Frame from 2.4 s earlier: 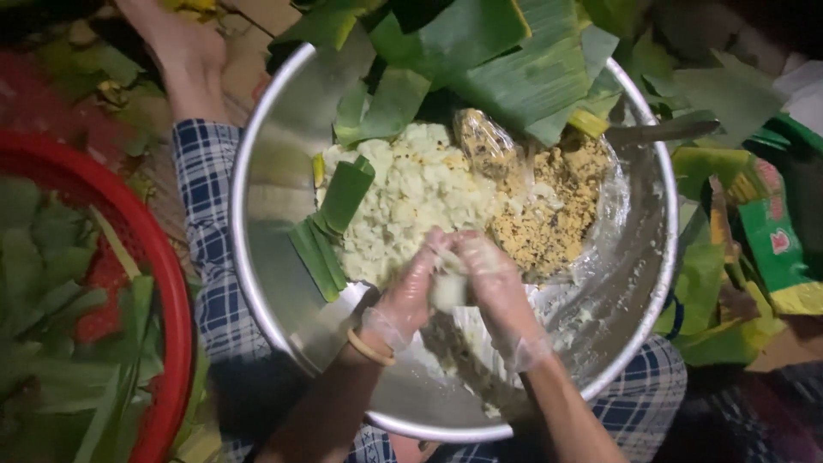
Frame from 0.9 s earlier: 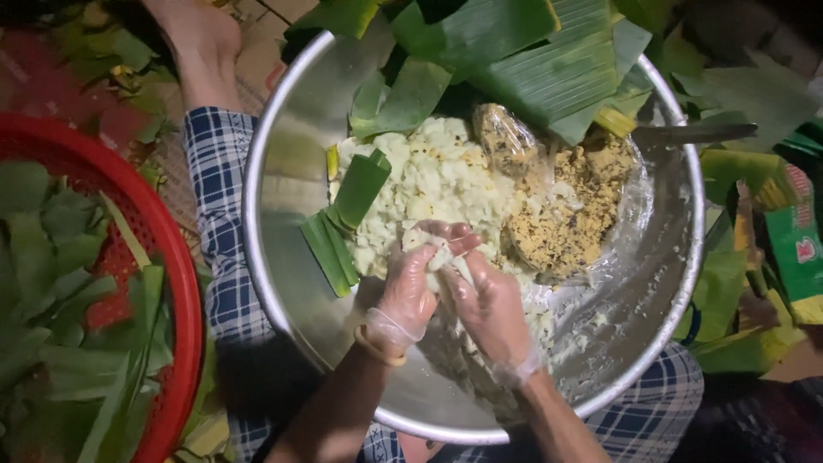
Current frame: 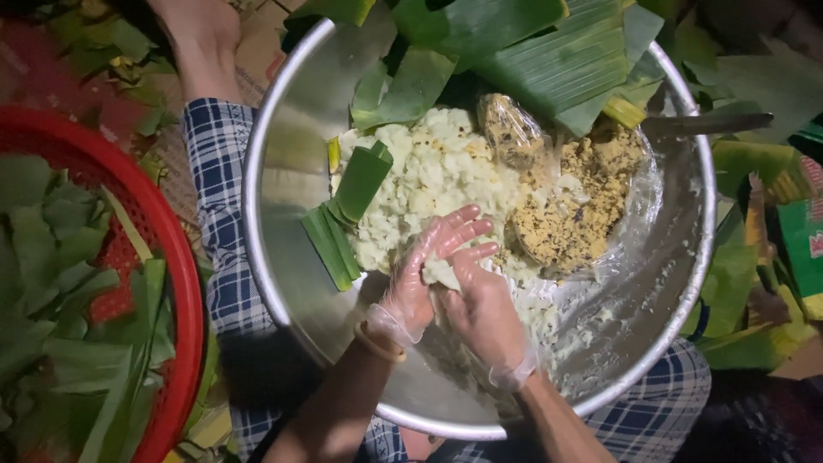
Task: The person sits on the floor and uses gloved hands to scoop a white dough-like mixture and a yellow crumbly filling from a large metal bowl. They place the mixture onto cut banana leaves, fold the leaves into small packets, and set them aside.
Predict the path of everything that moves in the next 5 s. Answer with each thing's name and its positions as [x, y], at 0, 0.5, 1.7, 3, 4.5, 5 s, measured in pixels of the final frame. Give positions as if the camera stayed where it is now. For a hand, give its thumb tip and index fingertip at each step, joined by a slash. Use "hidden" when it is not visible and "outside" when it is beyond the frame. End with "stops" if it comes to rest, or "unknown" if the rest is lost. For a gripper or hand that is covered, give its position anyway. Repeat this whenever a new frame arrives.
lump of white dough: [440, 271] [466, 279] [435, 244] [435, 266] [445, 264] [436, 242]
left hand: [433, 219]/[474, 206] [459, 243]/[482, 226] [436, 230]/[433, 229] [428, 207]/[459, 192] [453, 265]/[453, 255] [464, 266]/[459, 245]
right hand: [436, 302]/[440, 297] [492, 233]/[550, 171] [437, 285]/[439, 267] [443, 296]/[443, 271] [454, 269]/[455, 214] [444, 272]/[430, 222]

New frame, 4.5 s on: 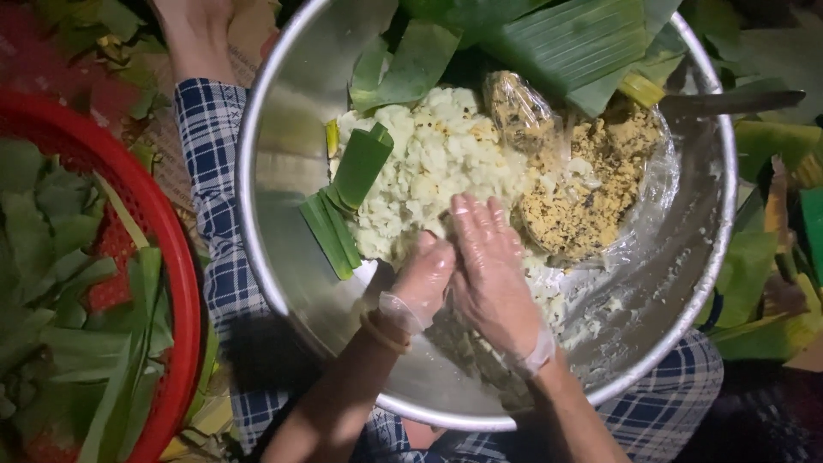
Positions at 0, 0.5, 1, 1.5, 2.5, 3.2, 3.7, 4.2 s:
lump of white dough: [449, 255] [439, 232] [442, 237] [441, 241] [448, 245] [446, 240] [451, 228] [469, 249]
left hand: [457, 255]/[457, 245] [468, 256]/[464, 234] [451, 259]/[462, 229] [448, 256]/[458, 234] [440, 211]/[465, 180] [438, 195]/[472, 179] [438, 208]/[468, 202] [474, 222]/[492, 191]
right hand: [458, 259]/[459, 203] [448, 263]/[433, 212] [455, 266]/[436, 211] [451, 264]/[436, 211] [451, 271]/[450, 215] [440, 258]/[448, 218] [445, 249]/[452, 211] [462, 264]/[466, 219]

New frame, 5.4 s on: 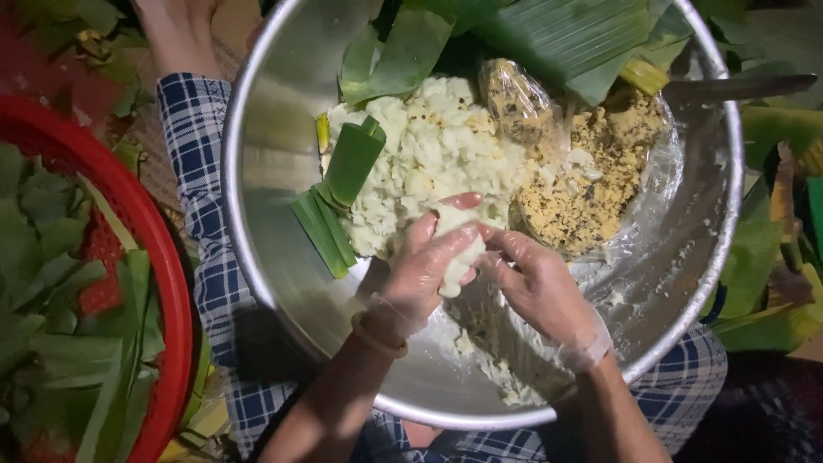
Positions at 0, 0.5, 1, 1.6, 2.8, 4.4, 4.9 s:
lump of white dough: [458, 247] [458, 245] [468, 237] [424, 225] [423, 220] [396, 287] [402, 287]
left hand: [474, 223]/[473, 203] [476, 241]/[473, 224] [485, 245]/[471, 196] [428, 224]/[421, 194] [414, 193]/[436, 180] [375, 248]/[421, 220] [407, 260]/[412, 240]
right hand: [478, 260]/[474, 236] [465, 279]/[469, 269] [472, 292]/[477, 286] [564, 225]/[559, 206] [423, 252]/[424, 232] [410, 288]/[402, 241] [420, 286]/[415, 283]

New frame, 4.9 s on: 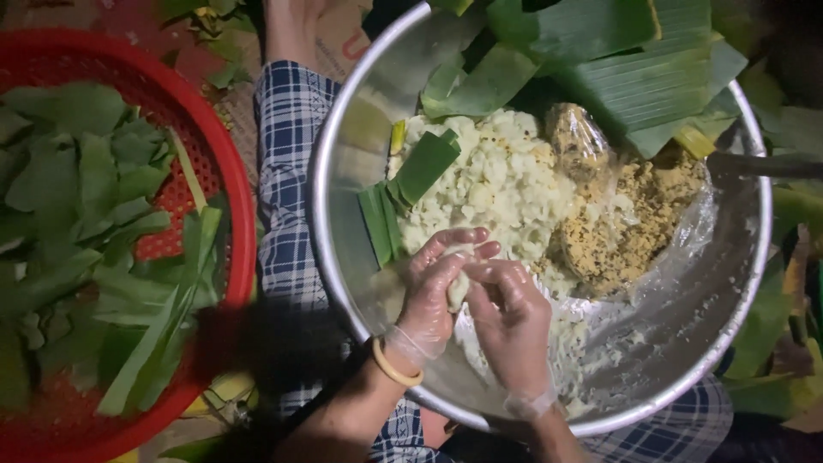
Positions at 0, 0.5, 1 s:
left hand: [469, 256]/[474, 239] [443, 245]/[482, 212] [449, 236]/[467, 216]
right hand: [470, 284]/[468, 280] [447, 293]/[471, 243] [466, 291]/[480, 231]

